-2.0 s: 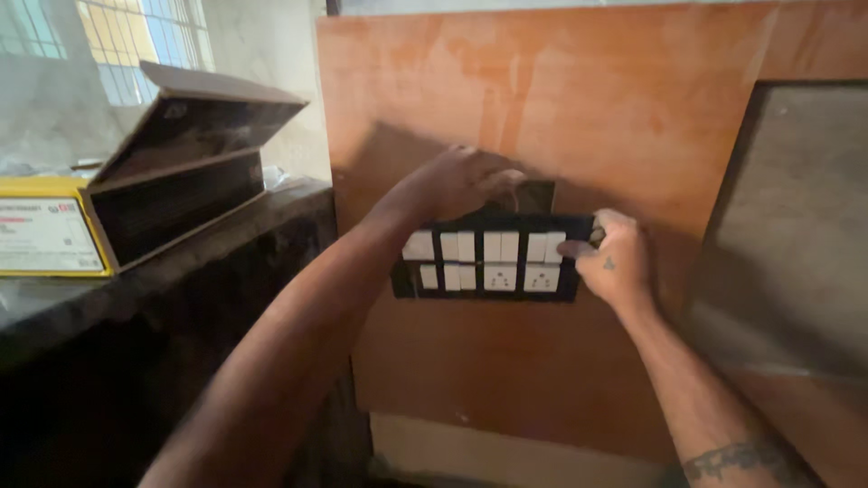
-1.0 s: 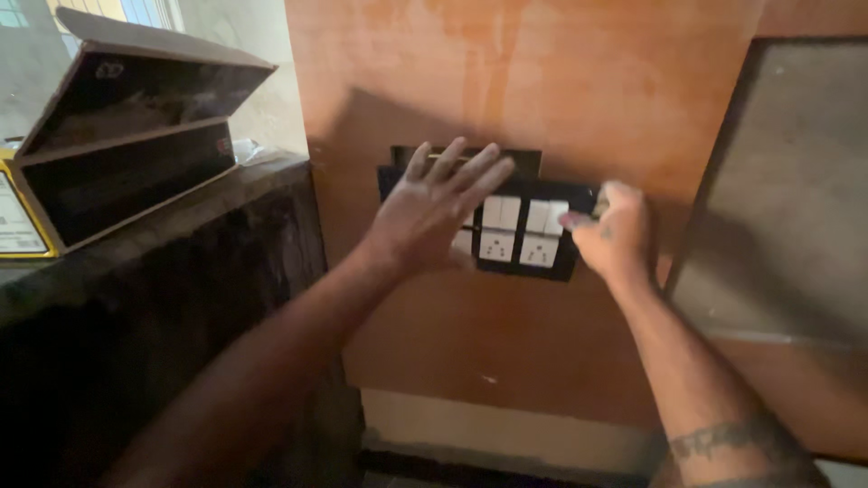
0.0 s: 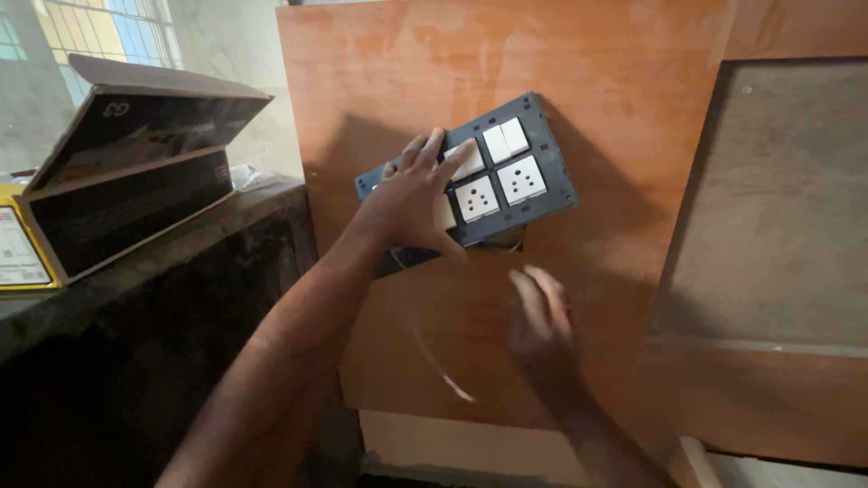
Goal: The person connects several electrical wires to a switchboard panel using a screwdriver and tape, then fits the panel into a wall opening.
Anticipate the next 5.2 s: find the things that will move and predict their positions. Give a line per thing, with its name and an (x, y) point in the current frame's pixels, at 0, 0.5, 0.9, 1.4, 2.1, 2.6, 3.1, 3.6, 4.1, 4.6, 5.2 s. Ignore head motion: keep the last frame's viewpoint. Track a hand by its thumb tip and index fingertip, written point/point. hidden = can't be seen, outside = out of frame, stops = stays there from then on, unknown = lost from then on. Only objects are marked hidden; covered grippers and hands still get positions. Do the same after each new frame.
black switchboard panel with white switches and sockets: (461, 187) (459, 216) (458, 225) (457, 236) (454, 240) (457, 239) stops
left hand: (458, 267)/(470, 140) (451, 289)/(482, 175) (447, 293)/(482, 179) (449, 299)/(479, 200) (441, 303)/(476, 207) (442, 287)/(481, 200) (435, 285)/(479, 198) (436, 301)/(482, 196) (434, 303)/(482, 194) (438, 305)/(480, 195) (453, 271)/(482, 193)
right hand: (515, 293)/(521, 273) (479, 300)/(481, 268) (508, 314)/(508, 298) (563, 234)/(552, 215) (528, 238)/(531, 247) (537, 272)/(552, 262) (542, 262)/(560, 259) (479, 335)/(482, 299) (432, 303)/(461, 268) (504, 288)/(517, 287) (566, 280)/(569, 275)

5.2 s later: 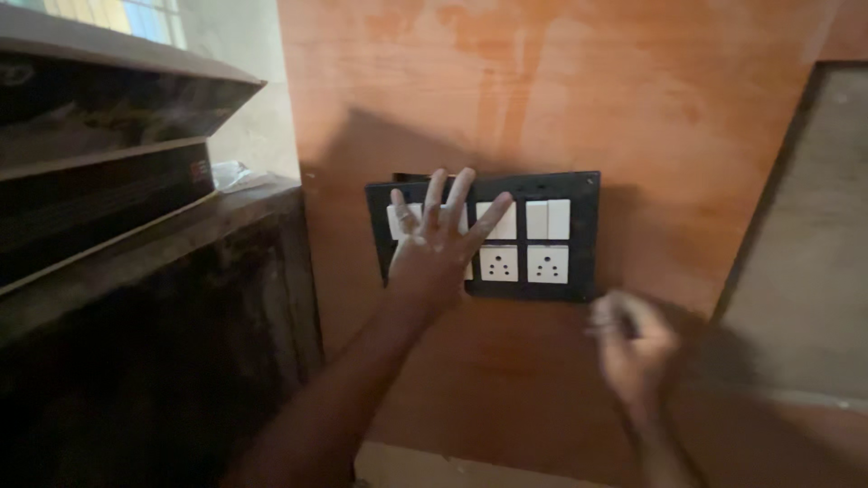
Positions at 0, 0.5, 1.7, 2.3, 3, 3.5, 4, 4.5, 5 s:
black switchboard panel with white switches and sockets: (479, 240) (484, 248) (483, 254) (479, 246) (459, 266) (468, 271) (476, 281) (457, 311) (457, 313)
bundle of coloured electrical wires: hidden (443, 208) (443, 208) (443, 208) (443, 208) (443, 208) (443, 208) (437, 243) (461, 255)
left hand: (469, 282)/(508, 195) (475, 281)/(487, 198) (489, 265)/(475, 198) (451, 293)/(496, 215) (439, 261)/(476, 239) (324, 229)/(344, 267) (370, 247)/(385, 259) (414, 169)/(420, 205) (451, 239)/(468, 221)
right hand: (601, 298)/(602, 291) (564, 250)/(583, 241) (552, 254)/(574, 259) (553, 247)/(579, 260) (536, 276)/(544, 268) (555, 293)/(562, 277) (562, 304)/(570, 290) (540, 313)/(547, 308) (539, 316)/(553, 306)

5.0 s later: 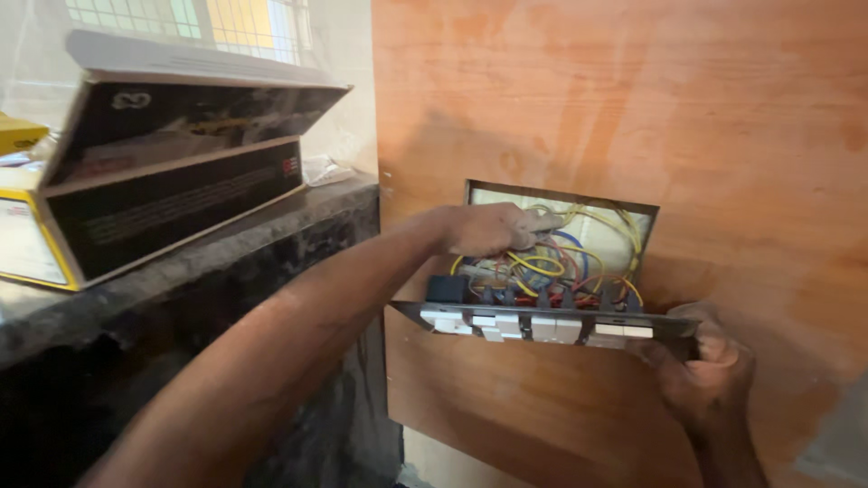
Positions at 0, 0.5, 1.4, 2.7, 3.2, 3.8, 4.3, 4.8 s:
black switchboard panel with white switches and sockets: (536, 321) (546, 322) (556, 294) (548, 264) (558, 258) (572, 266) (574, 257) (560, 261)
bundle of coloured electrical wires: (549, 263) (553, 262) (539, 241) hidden hidden hidden hidden hidden
left hand: (538, 241)/(560, 220) (511, 253)/(521, 257) (452, 220)/(470, 228) (495, 320)/(540, 210) (498, 278)/(551, 209) (507, 296)/(432, 194) (515, 291)/(436, 180) (505, 299)/(456, 178)
right hand: (636, 341)/(655, 333) (643, 337)/(657, 324) (647, 330)/(661, 328) (658, 270)/(680, 275) (661, 276)/(682, 275) (687, 297)/(705, 304) (693, 284)/(710, 290) (666, 284)/(690, 293)

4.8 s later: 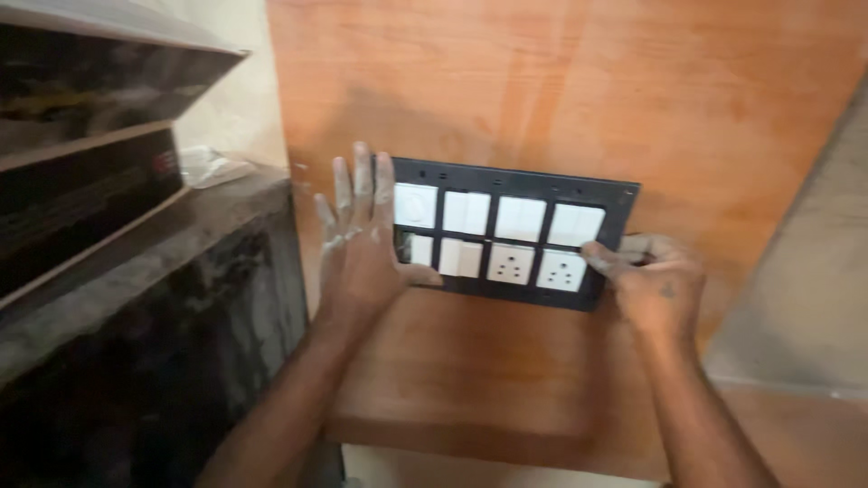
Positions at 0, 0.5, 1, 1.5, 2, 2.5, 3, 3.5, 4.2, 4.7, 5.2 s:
black switchboard panel with white switches and sockets: (494, 237) (492, 239) (495, 236) (502, 242) (504, 233) (504, 233) (507, 268) (504, 281) (492, 285) (496, 244) (502, 219)
left hand: (442, 284)/(377, 154) (432, 298)/(424, 156) (438, 299)/(424, 149) (437, 293)/(422, 166) (440, 273)/(418, 176) (438, 273)/(414, 184) (409, 240)/(434, 249) (426, 252)/(413, 251) (421, 258)/(429, 277) (445, 255)/(431, 222) (447, 274)/(448, 162)
right hand: (588, 248)/(608, 254) (584, 249)/(587, 256) (593, 243)/(594, 235) (610, 242)/(605, 227) (612, 250)/(605, 234) (594, 251)/(597, 231) (691, 315)/(648, 274) (716, 335)/(638, 297) (681, 333)/(630, 304) (638, 275)/(616, 265) (620, 251)/(615, 253)

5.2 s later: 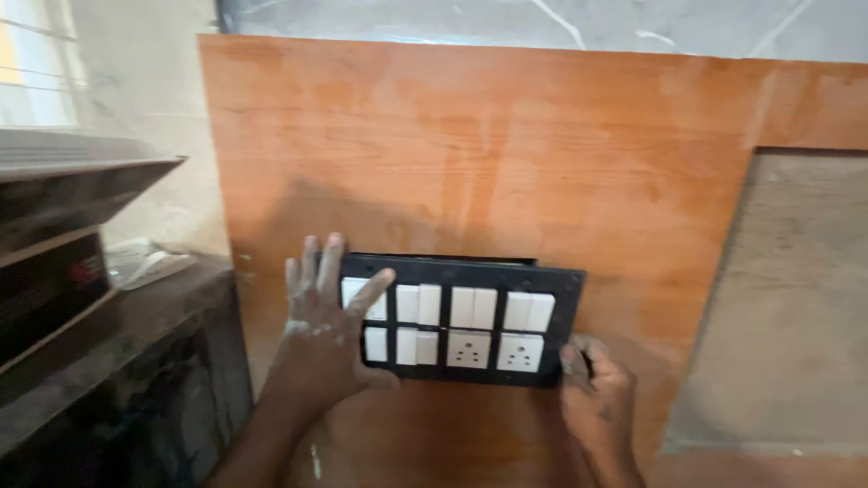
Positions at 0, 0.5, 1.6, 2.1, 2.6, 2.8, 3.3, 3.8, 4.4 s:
left hand: (396, 387)/(386, 275) (388, 394)/(366, 261) (386, 400)/(356, 268) (358, 381)/(317, 255) (357, 380)/(311, 258) (353, 380)/(309, 258) (354, 381)/(310, 257) (354, 381)/(312, 257) (374, 380)/(308, 260)
right hand: (568, 345)/(564, 346) (554, 343)/(548, 347) (546, 329)/(554, 337) (553, 320)/(564, 340) (546, 328)/(556, 287) (547, 328)/(560, 310) (550, 322)/(555, 311) (547, 321)/(553, 312) (546, 323)/(552, 324)

